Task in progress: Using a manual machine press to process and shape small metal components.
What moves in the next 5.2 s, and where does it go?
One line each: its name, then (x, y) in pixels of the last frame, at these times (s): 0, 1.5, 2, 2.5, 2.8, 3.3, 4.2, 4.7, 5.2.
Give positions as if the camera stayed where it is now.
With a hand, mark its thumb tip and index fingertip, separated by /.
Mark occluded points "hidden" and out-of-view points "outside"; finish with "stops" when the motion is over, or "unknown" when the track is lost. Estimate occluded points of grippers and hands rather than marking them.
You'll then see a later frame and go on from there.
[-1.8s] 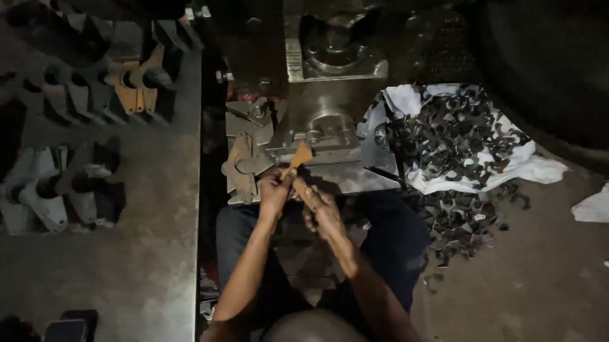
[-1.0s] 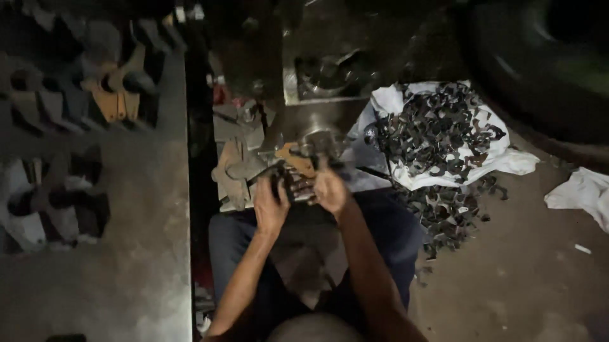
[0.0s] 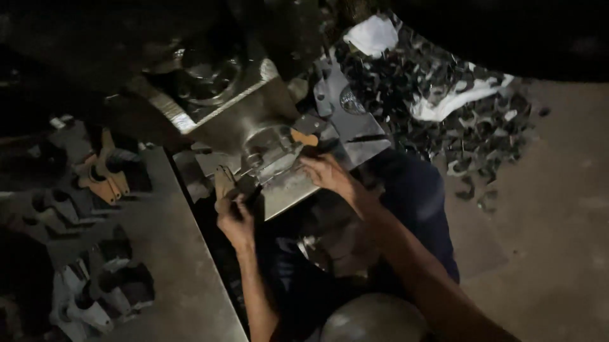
brown-grey notched metal plate: (226, 190) (275, 176) (276, 169) (281, 160) (267, 178) (292, 152) hidden hidden hidden
brown notched metal plate: hidden (210, 214) (210, 214) (210, 214) (210, 214) (224, 201) (223, 201) (260, 191) (259, 180)
thin metal rod tool: (293, 170) hidden (297, 181) (310, 167) (305, 185) (292, 179) (297, 197) (300, 206) (295, 181)
left hand: (239, 197)/(236, 192) (254, 171)/(258, 179) (257, 172)/(261, 186) (271, 182)/(259, 167) (261, 179)/(262, 176) (245, 206)/(240, 202) (211, 217)/(215, 223) (262, 199)/(266, 207) (269, 196)/(269, 198)
right hand: (309, 170)/(300, 157) (340, 137)/(338, 127) (283, 183)/(285, 191) (298, 164)/(293, 170) (306, 177)/(297, 178) (303, 178)/(297, 173) (344, 139)/(343, 139) (291, 207)/(286, 211) (280, 177)/(283, 188)

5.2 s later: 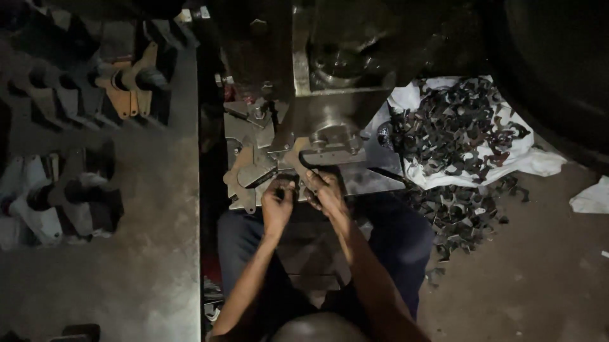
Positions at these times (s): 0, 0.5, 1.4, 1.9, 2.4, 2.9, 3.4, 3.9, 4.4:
brown notched metal plate: (299, 163) (312, 155) (338, 153) (342, 150) (349, 144) hidden hidden hidden hidden
reddish-brown notched metal plate: (239, 178) (239, 178) (260, 168) (247, 170) (259, 181) (299, 167) (304, 169) (317, 161) (326, 167)
thin metal rod tool: (321, 179) (343, 168) (318, 173) (321, 166) (323, 171) (325, 175) (328, 180) (348, 175) (317, 180)
left hand: (291, 182)/(289, 185) (304, 171)/(299, 153) (264, 181)/(255, 172) (241, 175)/(224, 192) (247, 185)/(241, 195) (293, 157)/(292, 171) (294, 169)/(289, 175) (299, 176)/(300, 161) (296, 180)/(298, 177)
right hand: (309, 170)/(306, 181) (338, 161)/(326, 168) (329, 177)/(326, 166) (328, 168)/(326, 154) (347, 159)/(342, 145) (344, 175)/(336, 178) (315, 175)/(311, 181) (341, 166)/(331, 164) (324, 183)/(320, 174)

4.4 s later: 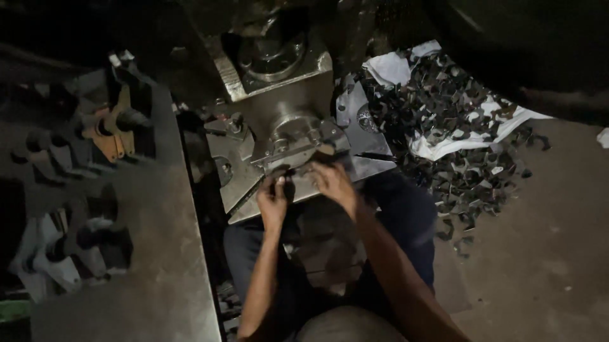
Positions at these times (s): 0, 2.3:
right hand: (311, 174)/(306, 166) (271, 227)/(266, 221)

